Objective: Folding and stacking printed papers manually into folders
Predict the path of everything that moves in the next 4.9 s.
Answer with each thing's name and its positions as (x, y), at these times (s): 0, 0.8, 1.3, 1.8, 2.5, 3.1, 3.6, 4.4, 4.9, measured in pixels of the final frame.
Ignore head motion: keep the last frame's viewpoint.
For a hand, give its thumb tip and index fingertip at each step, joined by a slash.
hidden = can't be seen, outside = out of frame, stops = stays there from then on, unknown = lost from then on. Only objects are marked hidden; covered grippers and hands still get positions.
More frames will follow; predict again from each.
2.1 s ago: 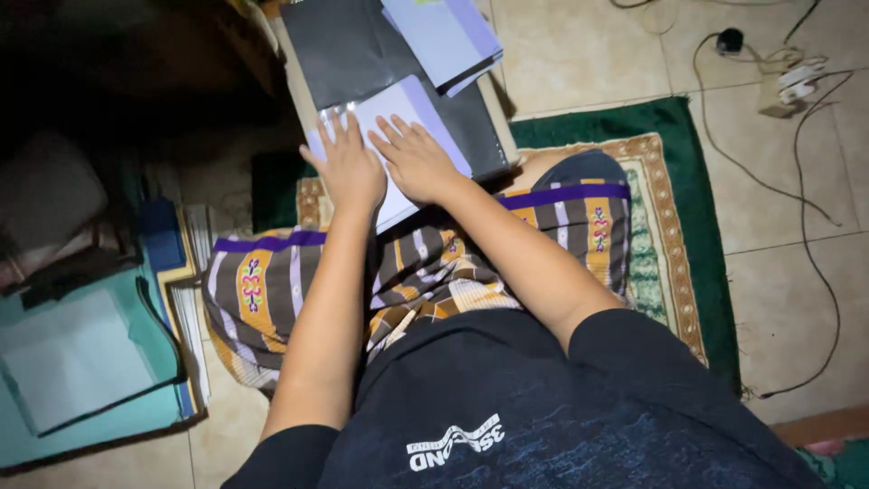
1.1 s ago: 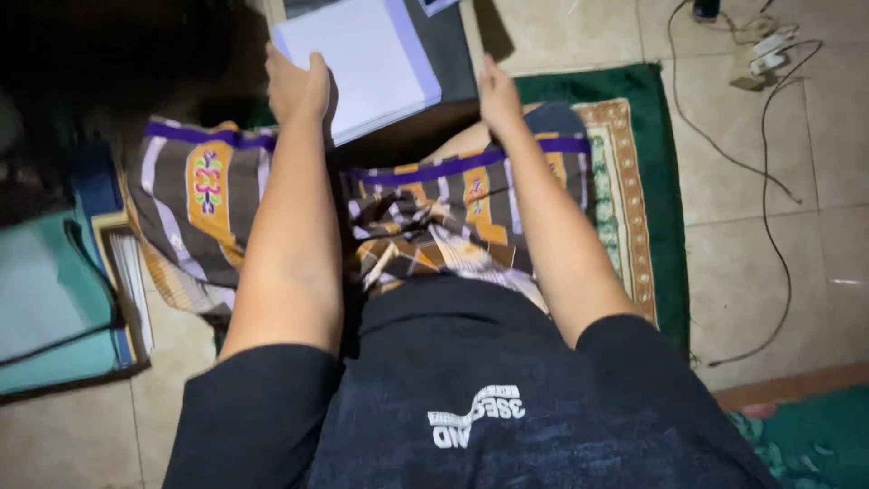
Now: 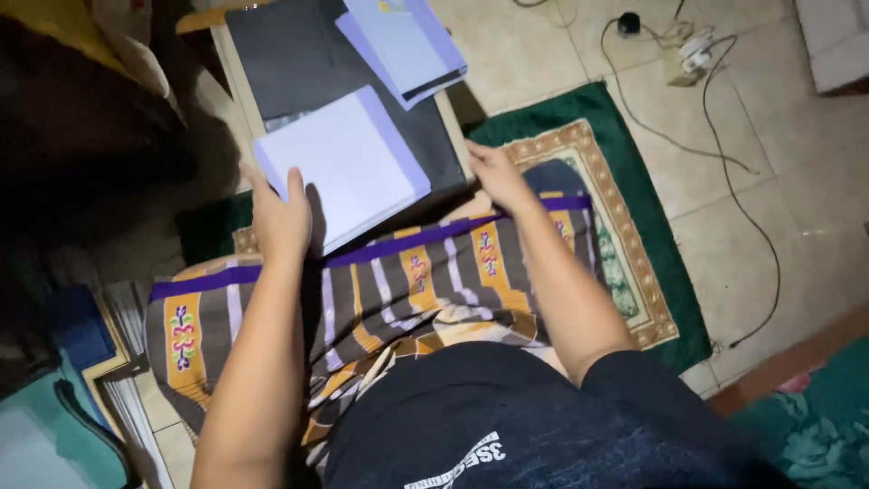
left hand: (292, 169)/(246, 166) (336, 157)/(302, 128) (338, 162)/(305, 128) (321, 163)/(302, 130) (345, 174)/(326, 141) (336, 172)/(317, 139) (327, 170)/(305, 137) stops
right hand: (465, 155)/(457, 142) (472, 148)/(468, 139) (396, 188)/(395, 154) (356, 184)/(328, 162) (355, 157)/(338, 128) (355, 165)/(338, 132) (349, 173)/(326, 148) stops

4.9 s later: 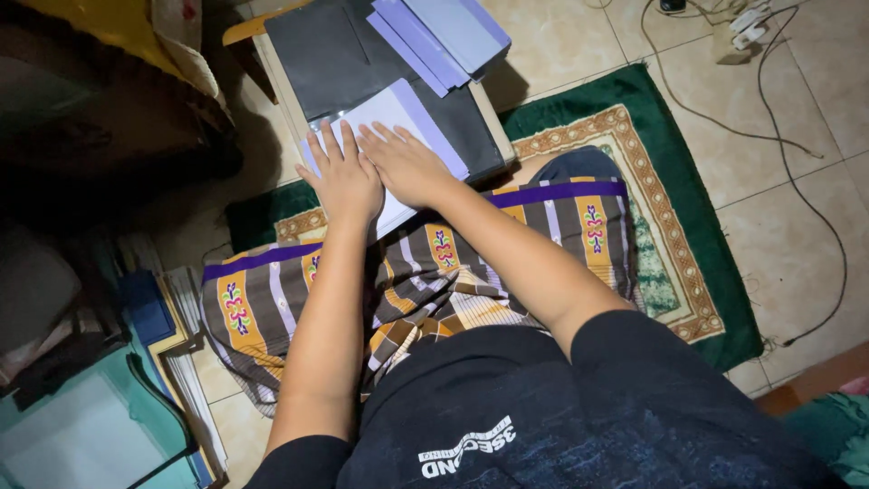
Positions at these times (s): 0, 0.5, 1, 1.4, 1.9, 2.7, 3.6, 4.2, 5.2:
thick stack of folded lavender cards: (448, 33) (448, 33) (448, 33) (448, 33) (448, 33) (448, 33) (546, 62) (501, 62) (504, 71)
left hand: (363, 160)/(346, 128) (363, 160)/(346, 127) (359, 159)/(343, 125) (360, 159)/(343, 124) (357, 157)/(340, 122) (360, 156)/(342, 122) (372, 142)/(360, 110) (374, 146)/(364, 112) (376, 151)/(367, 111)
right hand: (380, 167)/(357, 142) (381, 169)/(360, 143) (382, 171)/(366, 146) (410, 136)/(389, 119) (493, 21)/(490, 24) (501, 29)/(497, 29) (578, 40)/(613, 33) (504, 82)/(501, 34) (500, 78)/(497, 73)

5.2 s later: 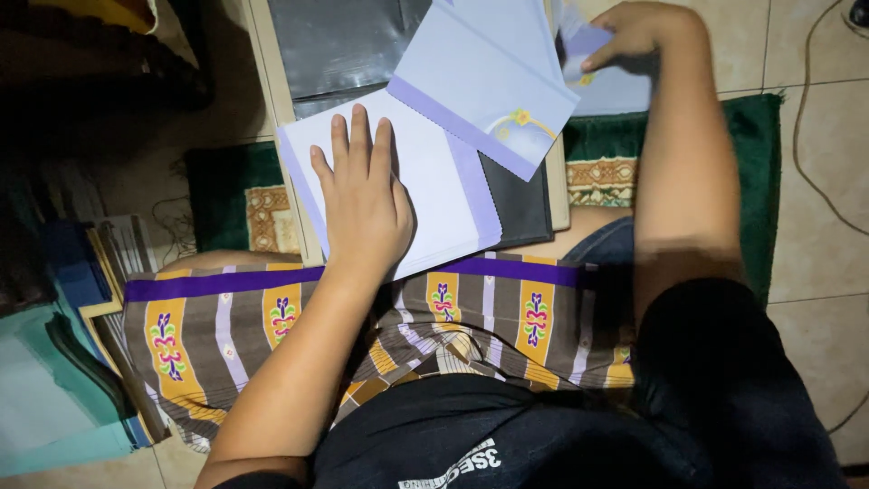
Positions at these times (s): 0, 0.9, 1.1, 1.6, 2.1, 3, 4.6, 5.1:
thick stack of folded lavender cards: (597, 65) (475, 149) (419, 186) (323, 154) (341, 143) (366, 173) (501, 35) (501, 35)
thin bunch of folded lavender cards: (483, 90) (483, 90) (485, 79) (488, 63) (509, 76) (376, 125) hidden hidden
left hand: (386, 184)/(384, 122) (394, 192)/(397, 147) (400, 214)/(385, 147) (314, 152)/(310, 123) (325, 148)/(316, 119) (302, 163)/(318, 112) (374, 180)/(343, 121) (353, 177)/(358, 162)

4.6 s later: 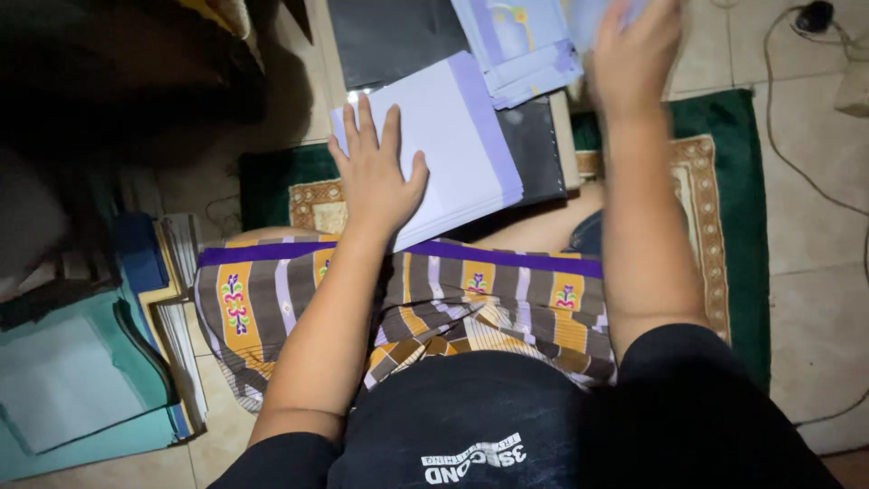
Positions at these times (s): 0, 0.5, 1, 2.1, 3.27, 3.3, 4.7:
folded lavender printed card: hidden (449, 121) (423, 165) (422, 144) (411, 159) stops
left hand: (417, 156)/(393, 108) (405, 147)/(406, 139) (350, 140)/(377, 116) (376, 177)/(334, 119) (388, 165)/(349, 134) (388, 165)/(349, 133) (387, 168)/(363, 117)

